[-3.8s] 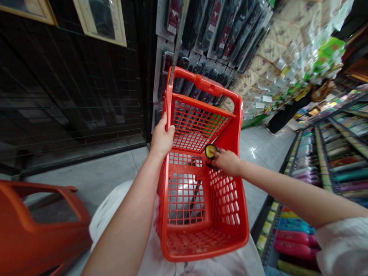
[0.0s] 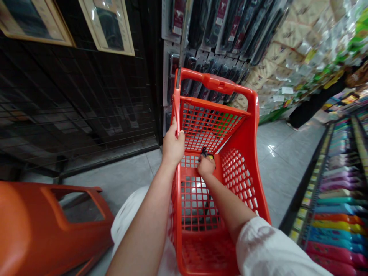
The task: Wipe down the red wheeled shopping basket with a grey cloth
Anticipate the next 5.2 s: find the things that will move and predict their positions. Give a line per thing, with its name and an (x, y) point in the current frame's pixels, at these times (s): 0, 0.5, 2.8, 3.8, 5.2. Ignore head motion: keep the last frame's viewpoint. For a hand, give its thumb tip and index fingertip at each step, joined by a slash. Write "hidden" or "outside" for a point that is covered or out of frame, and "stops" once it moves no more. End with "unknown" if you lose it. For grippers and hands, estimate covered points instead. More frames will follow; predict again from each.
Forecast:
red wheeled shopping basket: (215, 178) (215, 177) (215, 179) (213, 174) (220, 163)
grey and yellow cloth: (205, 156) (200, 162) (211, 170) (225, 197) (257, 161)
left hand: (182, 131)/(181, 114) (182, 132)/(180, 114) (184, 133)/(182, 114) (184, 132)/(182, 112) (200, 120)/(197, 109)
right hand: (203, 162)/(203, 158) (201, 171)/(195, 166) (214, 181)/(212, 177) (233, 214)/(230, 214) (263, 177)/(250, 166)

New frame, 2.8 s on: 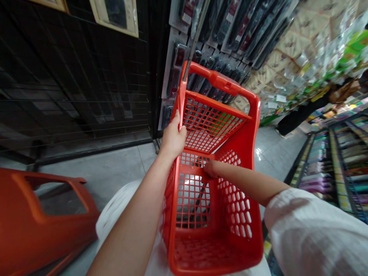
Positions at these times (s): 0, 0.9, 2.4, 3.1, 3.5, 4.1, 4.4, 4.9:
red wheeled shopping basket: (212, 176) (210, 171) (217, 161) (227, 151) (227, 145) (232, 144) (219, 141) (203, 141)
grey and yellow cloth: (205, 168) (217, 195) (252, 162) (249, 152) (254, 137) (272, 137) (227, 146) (232, 141)
left hand: (184, 127)/(183, 108) (184, 127)/(184, 105) (202, 116)/(199, 104) (256, 203)/(242, 202) (220, 189)/(204, 192) (190, 149)/(180, 158) (177, 149)/(167, 153) (198, 144)/(183, 153)
right hand: (207, 179)/(205, 175) (224, 212)/(221, 211) (256, 177)/(246, 166) (247, 160)/(246, 158) (247, 140)/(250, 139) (267, 146)/(259, 141) (227, 163)/(217, 151) (226, 160)/(221, 150)

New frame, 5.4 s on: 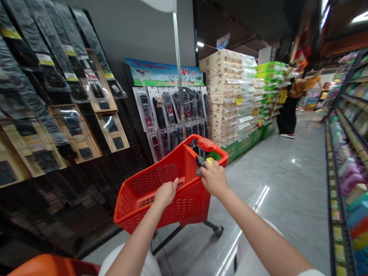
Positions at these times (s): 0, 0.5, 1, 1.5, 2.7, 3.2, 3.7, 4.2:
red wheeled shopping basket: (171, 188) (167, 190) (167, 191) (170, 188) (179, 182) (185, 176) (187, 175) (188, 177)
grey and yellow cloth: (205, 163) (219, 149) (222, 151) (220, 152) (231, 151) (225, 162) (230, 155) (219, 162)
left hand: (178, 179)/(175, 192) (191, 184)/(183, 194) (188, 185)/(180, 195) (194, 183)/(185, 192) (204, 176)/(197, 185) (207, 173)/(202, 183) (208, 172)/(204, 182) (209, 164)/(211, 172)
right hand: (204, 176)/(203, 172) (221, 154)/(218, 148) (218, 149)/(217, 149) (221, 158)/(222, 151) (229, 149)/(238, 143) (223, 161)/(226, 154) (228, 156)/(233, 148) (215, 167)/(214, 157)

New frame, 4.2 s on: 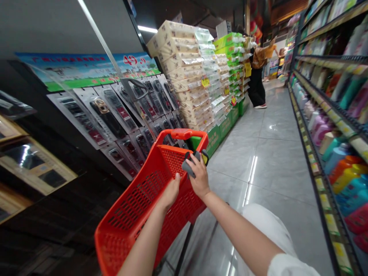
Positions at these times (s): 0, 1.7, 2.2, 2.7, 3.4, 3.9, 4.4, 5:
red wheeled shopping basket: (158, 198) (159, 198) (161, 195) (159, 195) (162, 190) stops
grey and yellow cloth: (193, 163) (199, 166) (203, 194) (200, 177) (198, 160) (183, 183) (201, 161) (185, 184)
left hand: (180, 172)/(189, 178) (177, 172)/(189, 179) (176, 172)/(187, 179) (175, 171)/(188, 178) (168, 175)/(188, 182) (166, 179)/(185, 185) (167, 177)/(189, 184) (166, 176)/(185, 181)
right hand: (191, 171)/(185, 160) (196, 171)/(200, 158) (201, 185)/(201, 177) (198, 177)/(200, 165) (195, 177)/(183, 169) (184, 194)/(173, 190) (201, 167)/(195, 161) (186, 192)/(178, 190)

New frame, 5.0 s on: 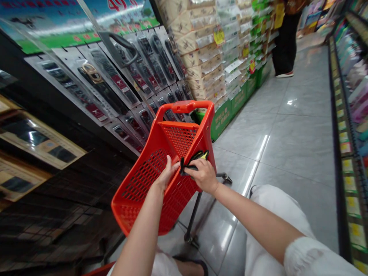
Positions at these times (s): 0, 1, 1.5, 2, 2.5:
grey and yellow cloth: (193, 163) (211, 141) (209, 155) (200, 150) (189, 171)
left hand: (171, 154)/(192, 159) (181, 158)/(188, 157) (181, 157)/(186, 156) (181, 157)/(190, 156) (178, 156)/(190, 160)
right hand: (194, 170)/(185, 168) (209, 146)/(210, 135) (209, 151)/(212, 139) (195, 161)/(195, 147) (187, 186)/(178, 176)

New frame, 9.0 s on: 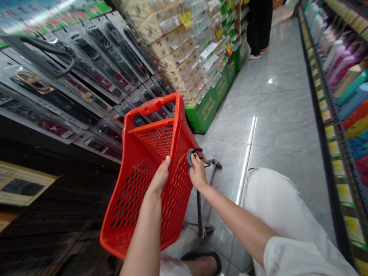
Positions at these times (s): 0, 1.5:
grey and yellow cloth: (194, 158) (181, 177)
left hand: (170, 155)/(180, 155) (164, 180)/(175, 170)
right hand: (194, 170)/(191, 155) (185, 190)/(175, 173)

